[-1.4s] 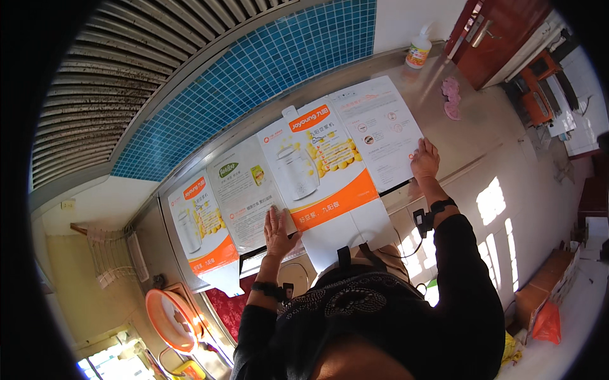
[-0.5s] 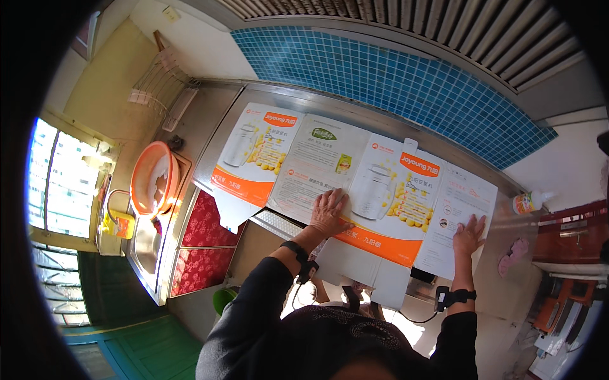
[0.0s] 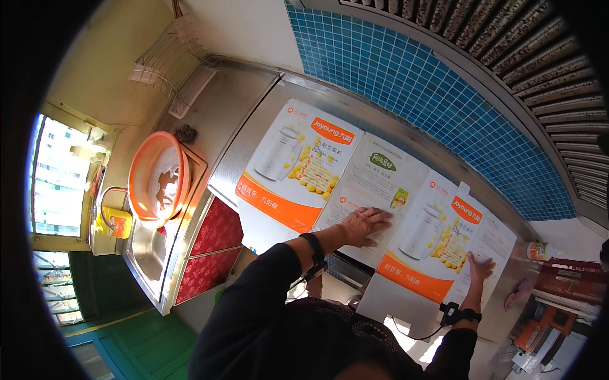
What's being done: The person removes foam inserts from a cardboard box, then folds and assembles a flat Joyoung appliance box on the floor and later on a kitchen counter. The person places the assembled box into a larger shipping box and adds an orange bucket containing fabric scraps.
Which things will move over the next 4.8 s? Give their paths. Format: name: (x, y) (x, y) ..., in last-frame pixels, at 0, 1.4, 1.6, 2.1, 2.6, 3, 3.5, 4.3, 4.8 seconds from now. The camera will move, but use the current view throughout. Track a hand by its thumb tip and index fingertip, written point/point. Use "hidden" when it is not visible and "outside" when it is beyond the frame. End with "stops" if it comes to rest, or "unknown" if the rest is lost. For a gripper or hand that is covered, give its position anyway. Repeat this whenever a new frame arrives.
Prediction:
flattened white and orange Joyoung cardboard box: (403, 218) (405, 225) (404, 224) (399, 238) (405, 227) (408, 224) (414, 204) (405, 228) (392, 221)
left hand: (372, 244)/(388, 226) (270, 126)/(266, 129) (262, 141)/(263, 117) (359, 262)/(370, 199) (257, 163)/(265, 121) (262, 161)/(259, 144) (271, 131)/(269, 124) (269, 155)/(263, 144) (271, 160)/(268, 150)
right hand: (468, 256)/(491, 259) (469, 255)/(493, 257) (468, 255)/(493, 258) (468, 264)/(492, 266) (468, 257)/(492, 259) (469, 254)/(493, 257) (472, 238)/(496, 244) (468, 260)/(489, 258) (337, 217)/(342, 188)

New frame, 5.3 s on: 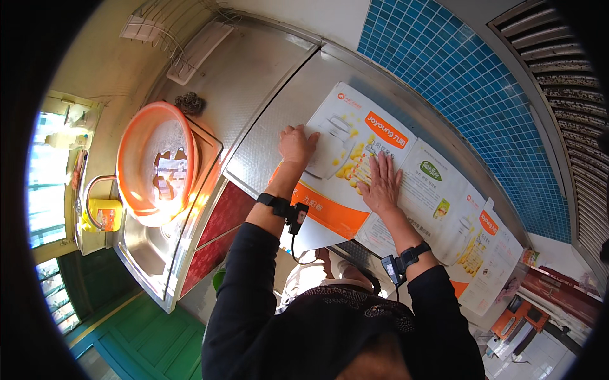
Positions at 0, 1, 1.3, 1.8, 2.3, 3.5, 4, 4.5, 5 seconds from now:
left hand: (312, 133)/(301, 129) (320, 124)/(306, 121) (328, 125)/(309, 120) (318, 128)/(313, 128) (335, 118)/(320, 113) (361, 88)/(349, 91) (366, 86)/(350, 77) (378, 80)/(357, 74) (381, 83)/(372, 78)

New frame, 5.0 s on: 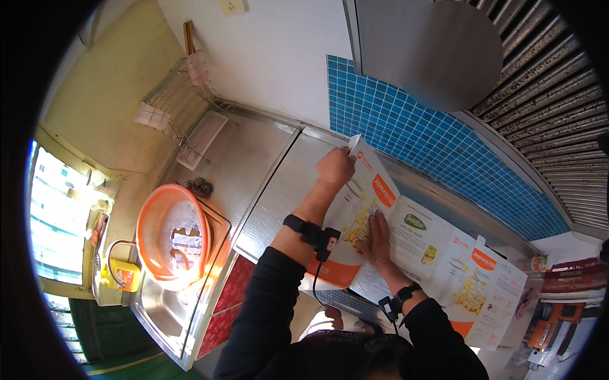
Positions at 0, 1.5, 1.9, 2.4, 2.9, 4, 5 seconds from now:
flattened white and orange Joyoung cardboard box: (437, 266) (444, 252) (443, 251) (439, 246) (452, 251) (450, 249) (441, 265)
left hand: (352, 159)/(345, 155) (329, 153)/(324, 160) (334, 146)/(329, 150) (359, 221)/(348, 194) (359, 219)/(346, 197) (353, 216)/(343, 196) (350, 233)/(335, 213)
right hand: (358, 241)/(372, 217) (387, 237)/(399, 216) (421, 245)/(438, 227) (457, 257)/(473, 243) (497, 309)/(488, 312) (511, 284)/(519, 283) (459, 301)/(473, 286)

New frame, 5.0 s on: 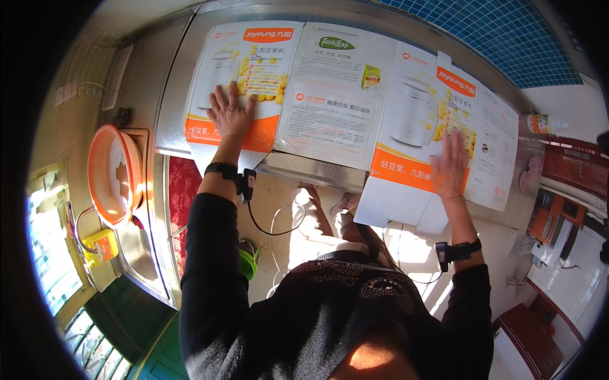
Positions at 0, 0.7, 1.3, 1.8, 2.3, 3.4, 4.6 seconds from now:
flattened white and orange Joyoung cardboard box: (384, 104) (380, 129) (357, 118) (328, 114) (327, 117) (381, 78) (399, 82)
left hand: (253, 97)/(231, 84) (206, 165)/(187, 156) (205, 169)/(193, 129) (189, 151)/(183, 117) (181, 128)/(179, 114) (235, 122)/(225, 74) (212, 106)/(216, 74)
right hand: (432, 157)/(447, 134) (398, 179)/(411, 154) (303, 177)/(297, 142) (275, 145)/(263, 123) (284, 134)/(275, 108) (418, 174)/(427, 125) (441, 146)/(444, 141)

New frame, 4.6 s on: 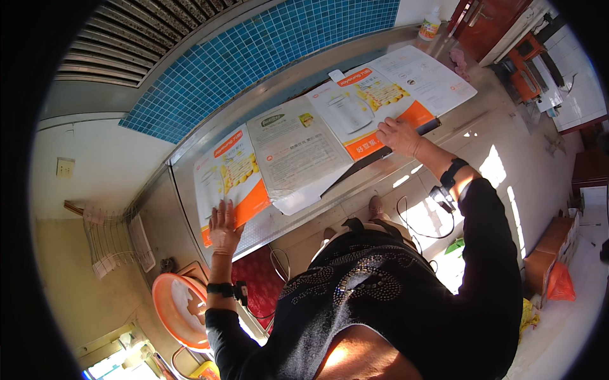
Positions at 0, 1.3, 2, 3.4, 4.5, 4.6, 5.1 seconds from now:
flattened white and orange Joyoung cardboard box: (330, 128) (333, 142) (331, 137) (322, 120) (328, 136) (330, 133) (322, 125)
left hand: (241, 223)/(229, 201) (251, 218)/(223, 223) (217, 237)/(214, 222) (222, 245)/(219, 204) (247, 277)/(253, 273) (250, 272)/(256, 269) (268, 260)/(269, 266)
right hand: (386, 138)/(384, 134) (436, 128)/(436, 130) (444, 115)/(443, 107) (422, 118)/(424, 119) (430, 135)/(432, 136) (428, 138)/(430, 140) (430, 124)/(440, 125)

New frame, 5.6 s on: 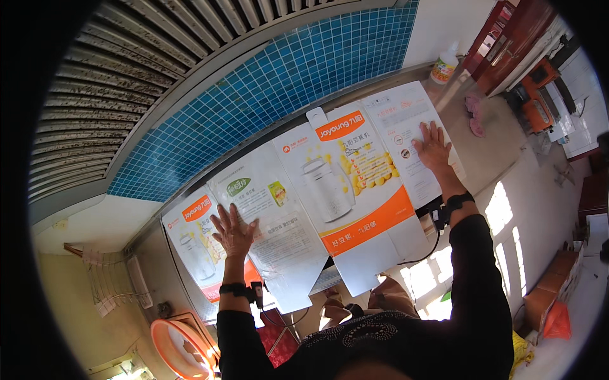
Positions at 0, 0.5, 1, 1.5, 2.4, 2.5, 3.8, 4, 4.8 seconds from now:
flattened white and orange Joyoung cardboard box: (297, 198) (299, 206) (290, 185) (321, 211) (310, 200) (310, 202) (312, 210) (312, 210) (455, 259)
left hand: (255, 224)/(232, 205) (258, 232)/(234, 211) (251, 170)/(235, 154) (284, 186)/(269, 171) (291, 196)/(269, 177) (287, 198)/(265, 180) (233, 236)/(212, 228) (220, 270)/(202, 268) (454, 352)/(474, 348)
right hand: (415, 143)/(424, 125) (410, 150)/(417, 132) (404, 132)/(412, 117) (422, 146)/(429, 127) (422, 144)/(431, 130) (423, 144)/(432, 130) (432, 172)/(443, 156) (430, 216)/(438, 213) (530, 289)/(534, 287)

